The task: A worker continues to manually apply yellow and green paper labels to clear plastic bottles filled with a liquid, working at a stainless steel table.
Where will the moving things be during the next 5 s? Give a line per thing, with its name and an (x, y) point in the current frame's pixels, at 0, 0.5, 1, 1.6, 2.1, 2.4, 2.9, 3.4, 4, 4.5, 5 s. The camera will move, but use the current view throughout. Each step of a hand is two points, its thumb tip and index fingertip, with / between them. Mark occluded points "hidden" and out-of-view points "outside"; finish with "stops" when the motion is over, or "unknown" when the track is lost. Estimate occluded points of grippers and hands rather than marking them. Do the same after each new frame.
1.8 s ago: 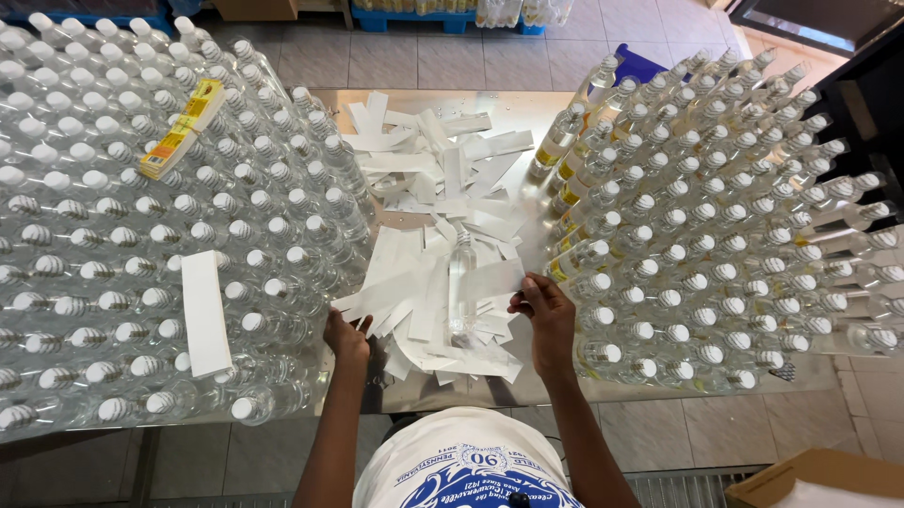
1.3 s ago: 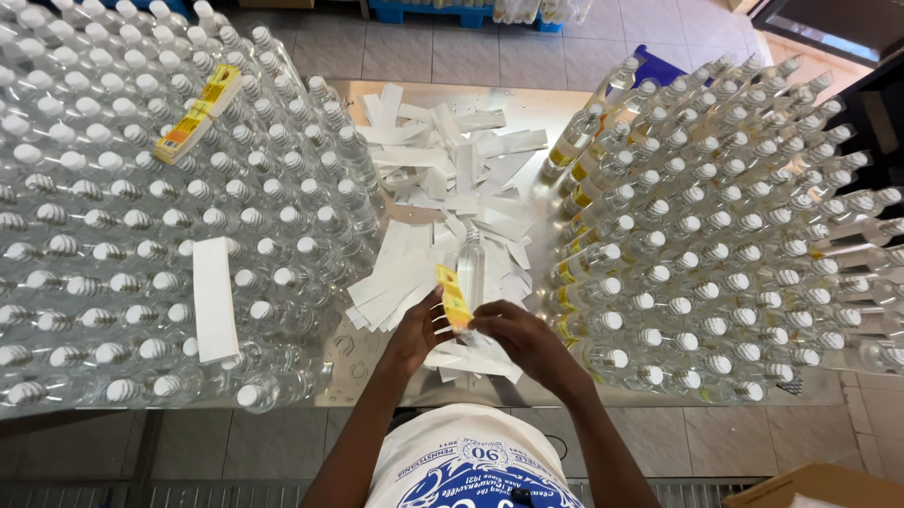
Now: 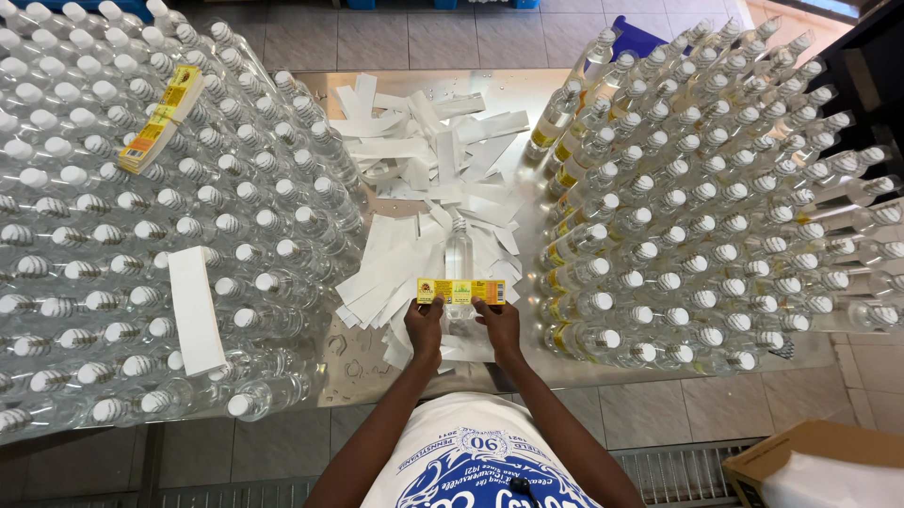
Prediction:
clear plastic bottle with white cap: (459, 268) (459, 268) (459, 268) (458, 242) (479, 237) (472, 238) (415, 299) (374, 307) (435, 317) (525, 338) (549, 311)
yellow and green paper label: (460, 292) (460, 292) (458, 295) (457, 279) (470, 284) (480, 284) (472, 305) (442, 293) (467, 317) hidden hidden
left hand: (446, 294)/(439, 299) (445, 296)/(440, 301) (445, 297)/(440, 302) (444, 280)/(434, 269) (451, 281)/(439, 260) (453, 292)/(437, 263) (482, 336)/(446, 283) (455, 318)/(419, 277) (485, 341)/(454, 293) (530, 360)/(517, 318) (549, 331)/(546, 294)
right hand: (469, 295)/(478, 299) (468, 293)/(477, 297) (467, 297)/(487, 294) (474, 291)/(489, 266) (474, 307)/(496, 258) (479, 309)/(503, 254) (465, 338)/(488, 275) (463, 347)/(471, 330) (452, 344)/(460, 293) (511, 356)/(538, 317) (560, 380)/(559, 375)

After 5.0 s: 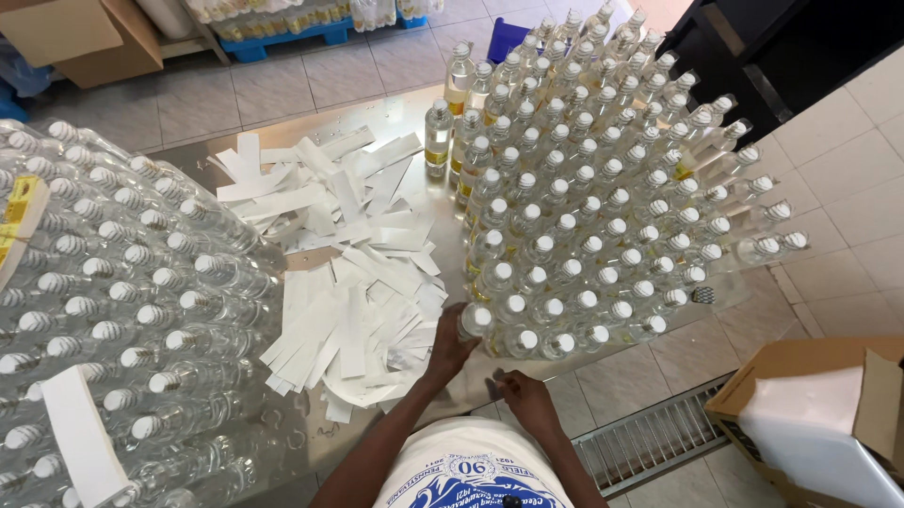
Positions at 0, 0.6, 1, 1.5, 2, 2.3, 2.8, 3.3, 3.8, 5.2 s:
clear plastic bottle with white cap: (475, 320) (459, 272) stops
pile of white backing strips: (346, 268) (346, 268) (346, 271) (337, 268) (325, 265) (322, 253) (310, 252) (311, 249) (300, 255) (289, 279)
left hand: (481, 339)/(467, 304) (434, 319)/(414, 289) (385, 382)/(381, 352) (346, 370)/(346, 343) (350, 372)/(351, 351) (331, 366)/(331, 342) (361, 340)/(358, 314) (370, 345)/(362, 301) (357, 346)/(350, 309) (280, 408)/(288, 390)
right hand: (500, 385)/(500, 380) (443, 391)/(437, 368) (422, 375)/(411, 348) (368, 342)/(369, 320) (347, 308)/(377, 270) (326, 327)/(333, 291) (356, 197)/(375, 158) (328, 200)/(346, 172) (328, 184)/(326, 190) (332, 259)/(327, 240)

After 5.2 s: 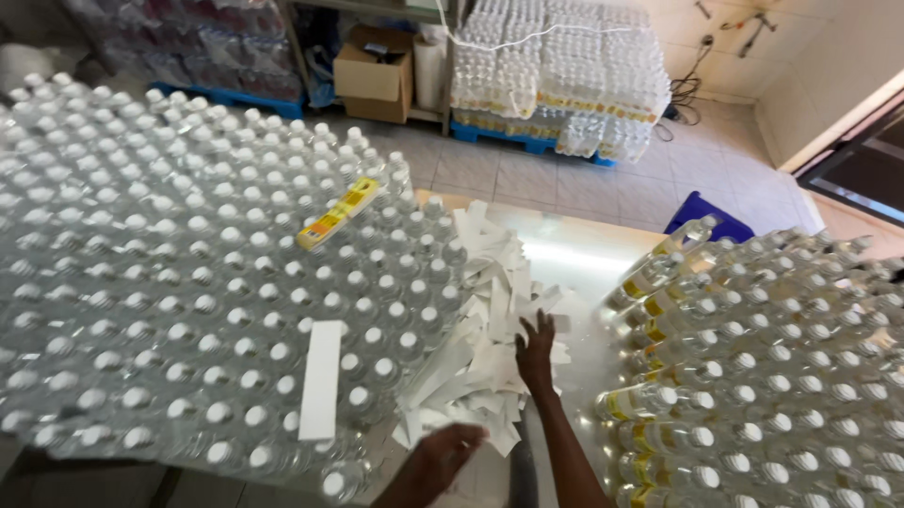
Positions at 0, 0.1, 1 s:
clear plastic bottle with white cap: (343, 477) (343, 477) (362, 478)
long white label strip: (321, 380) (321, 380) (338, 360)
left hand: (477, 446)/(485, 434) (427, 424)/(442, 412) (358, 381)/(312, 348)
right hand: (518, 332)/(521, 315) (530, 345)/(521, 325) outside/(363, 456)

